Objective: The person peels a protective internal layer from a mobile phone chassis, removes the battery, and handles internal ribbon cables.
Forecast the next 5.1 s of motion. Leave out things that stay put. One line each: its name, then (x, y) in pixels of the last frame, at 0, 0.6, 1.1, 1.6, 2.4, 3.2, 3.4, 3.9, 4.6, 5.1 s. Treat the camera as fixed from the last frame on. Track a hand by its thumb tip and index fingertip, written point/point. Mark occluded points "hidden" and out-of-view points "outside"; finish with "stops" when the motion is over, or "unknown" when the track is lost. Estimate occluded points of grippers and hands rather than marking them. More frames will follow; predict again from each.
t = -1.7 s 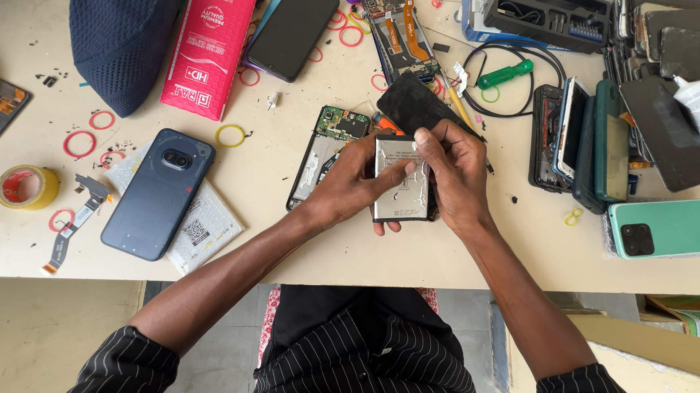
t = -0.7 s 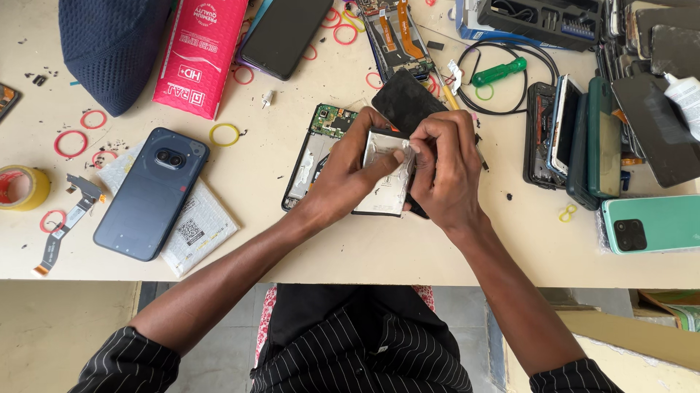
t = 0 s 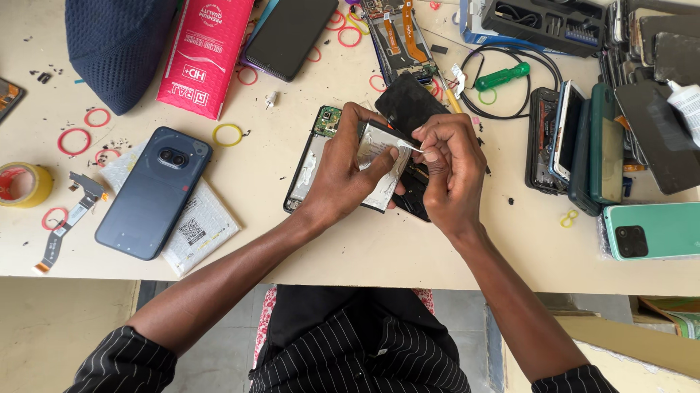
silver phone battery: (381, 167) (380, 166) (384, 162) (419, 154) (411, 166) hidden hidden hidden hidden hidden
open phone chassis with green circuit boards: (319, 156) (319, 156) (319, 156) (339, 171) (356, 164) (414, 128) (417, 124) (420, 129) (425, 129) (426, 127)
small white adhesive scrap: (417, 150) (446, 149) hidden hidden hidden hidden hidden hidden hidden hidden
long white adhesive strip: (306, 172) (306, 172) (306, 172) hidden hidden (392, 135) (393, 129) (397, 129) stops
left hand: (397, 150)/(381, 125) (392, 151)/(377, 123) (380, 136)/(378, 129) (358, 111)/(350, 93) (385, 145)/(343, 99) (377, 172)/(388, 106) (380, 156)/(384, 100) (381, 149)/(387, 103) (386, 138)/(393, 114) (388, 144)/(391, 114)
right hand: (429, 142)/(425, 146) (452, 139)/(444, 141) (467, 112)/(466, 117) (422, 147)/(424, 122) (402, 169)/(395, 134) (430, 152)/(425, 115) (426, 152)/(424, 116) (429, 152)/(423, 127) (428, 156)/(424, 127) (425, 158)/(425, 116)

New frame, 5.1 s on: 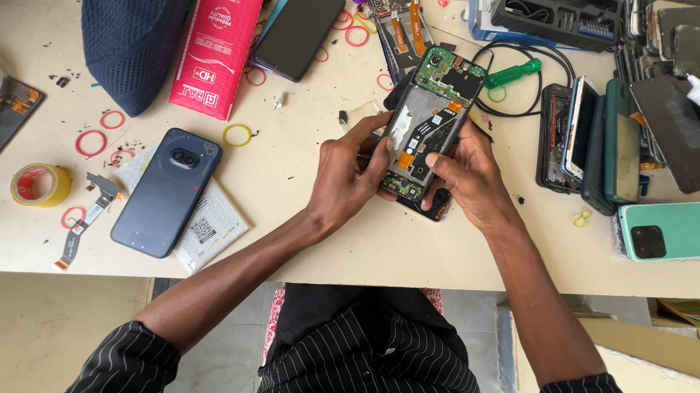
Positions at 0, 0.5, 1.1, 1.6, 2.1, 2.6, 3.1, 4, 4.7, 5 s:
long white adhesive strip: (401, 126) (397, 125) (399, 125) (398, 126) (397, 128) (395, 122) (394, 124) (402, 114) (408, 131) (410, 138)
left hand: (390, 142)/(392, 112) (385, 146)/(392, 109) (383, 134)/(393, 116) (399, 140)/(387, 126) (393, 150)/(390, 123) (394, 133)/(389, 118) (382, 136)/(384, 118) (398, 149)/(392, 108) (400, 158)/(400, 110) (401, 156)/(405, 108)
right hand: (427, 156)/(427, 114) (426, 153)/(422, 120) (427, 153)/(421, 118) (425, 159)/(421, 116) (425, 156)/(422, 114) (420, 157)/(418, 118) (418, 157)/(419, 114) (452, 118)/(487, 75) (411, 147)/(416, 139) (409, 146)/(421, 144)

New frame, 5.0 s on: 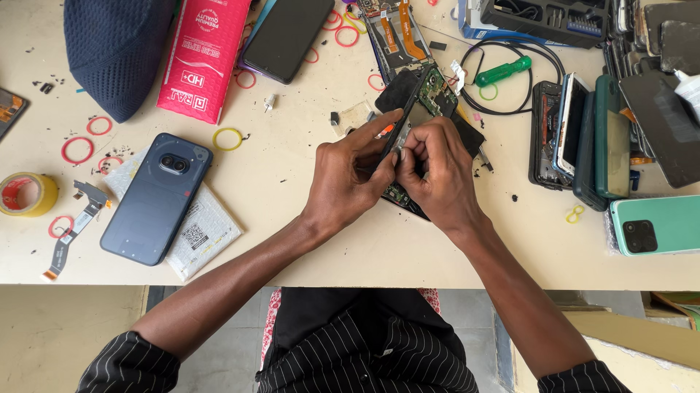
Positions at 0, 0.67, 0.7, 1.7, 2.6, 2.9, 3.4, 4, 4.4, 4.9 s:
open phone chassis with green circuit boards: (416, 124) (417, 125) (417, 125) (416, 135) (416, 140) (416, 142) (416, 144) (406, 145) stops
long white adhesive strip: (402, 140) (403, 138) (403, 138) (406, 150) (406, 150) (408, 150) (413, 148) (412, 150) stops
left hand: (394, 158)/(397, 109) (394, 159)/(400, 117) (394, 158)/(400, 117) (397, 160)/(399, 102) (391, 153)/(403, 105) (396, 154)/(405, 106) (395, 159)/(406, 107) (399, 151)/(408, 122) stops
right hand: (402, 147)/(413, 145) (403, 150)/(416, 146) (403, 150)/(416, 146) (418, 156)/(424, 150) (421, 160)/(428, 150) (421, 163)/(432, 148) (432, 142)/(433, 138) (432, 147)/(431, 142) (432, 151)/(432, 144) (439, 154)/(437, 146)

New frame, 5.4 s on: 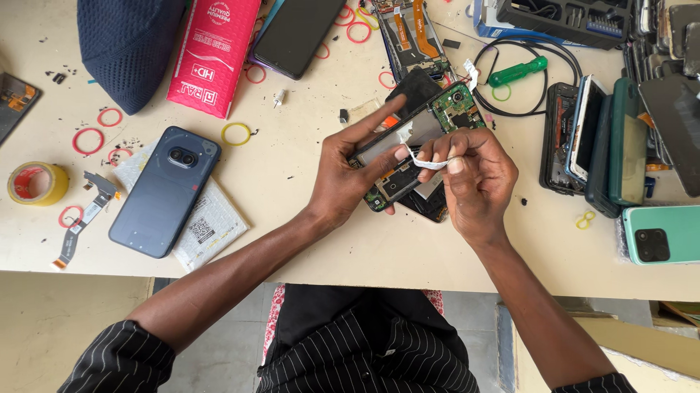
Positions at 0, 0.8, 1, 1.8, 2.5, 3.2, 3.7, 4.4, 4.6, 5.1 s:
open phone chassis with green circuit boards: (413, 145) (411, 145) (408, 143) (409, 144) (403, 136) (403, 135) (416, 129) (420, 140) stops
long white adhesive strip: (427, 164) (415, 186) (410, 194) (405, 253) (420, 282) (415, 277) (393, 164) (430, 130) (431, 132) hidden
left hand: (406, 151)/(403, 99) (396, 143)/(403, 108) (393, 140)/(399, 108) (396, 147)/(399, 112) (390, 141)/(391, 101) (388, 147)/(389, 103) (391, 141)/(399, 105) (394, 160)/(400, 109) (396, 167)/(404, 115) (400, 164)/(404, 116)
right hand: (452, 160)/(451, 151) (444, 178)/(443, 175) (438, 188)/(438, 181) (415, 239)/(420, 237) (424, 269)/(427, 264) (416, 273)/(417, 266) (397, 163)/(416, 136) (448, 129)/(452, 123) (444, 127)/(448, 123) (421, 139)/(423, 127)

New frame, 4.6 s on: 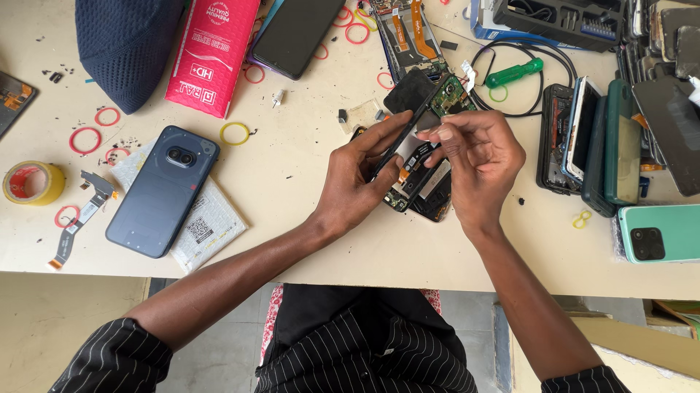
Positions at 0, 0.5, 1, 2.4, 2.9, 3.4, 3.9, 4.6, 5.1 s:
open phone chassis with green circuit boards: (422, 142) (421, 142) (422, 149) (393, 142) (416, 155) (422, 160) (426, 165) (430, 167) (433, 171)
left hand: (396, 166)/(404, 114) (401, 163)/(405, 115) (405, 155)/(402, 117) (406, 156)/(381, 102) (392, 139)/(393, 115) (385, 158)/(402, 143) (396, 154)/(401, 142) (393, 161)/(406, 143) (404, 161)/(402, 152)
right hand: (444, 127)/(448, 122) (421, 139)/(424, 126) (418, 145)/(416, 137) (434, 134)/(418, 126) (463, 121)/(448, 110) (447, 133)/(455, 98) (448, 133)/(451, 102) (450, 135)/(458, 100) (451, 139)/(453, 106)

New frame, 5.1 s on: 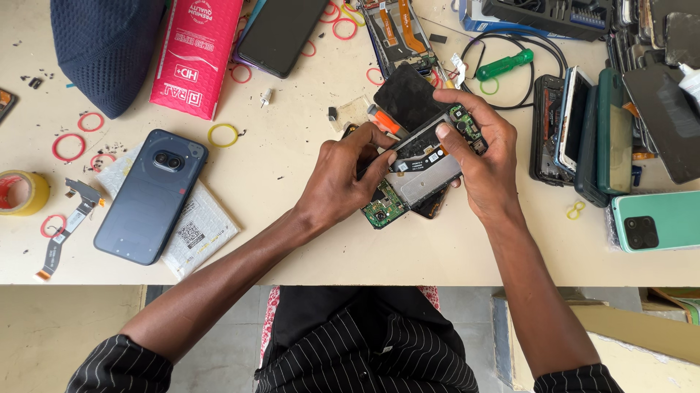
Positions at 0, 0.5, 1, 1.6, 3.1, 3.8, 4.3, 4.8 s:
open phone chassis with green circuit boards: (421, 166) (422, 162) (422, 167) (421, 166) (421, 166) (413, 167) (410, 154) (401, 146)
left hand: (391, 156)/(389, 148) (392, 154)/(394, 141) (390, 160)/(389, 152) (392, 154)/(386, 147) (385, 160)/(383, 151) (388, 143)/(387, 145) (398, 180)/(393, 134) (362, 113)/(410, 116)
right hand: (437, 133)/(438, 100) (436, 126)/(442, 92) (436, 131)/(439, 98) (435, 130)/(435, 98) (434, 130)/(435, 96) (429, 131)/(428, 98) (412, 139)/(417, 126) (395, 152)/(395, 139)

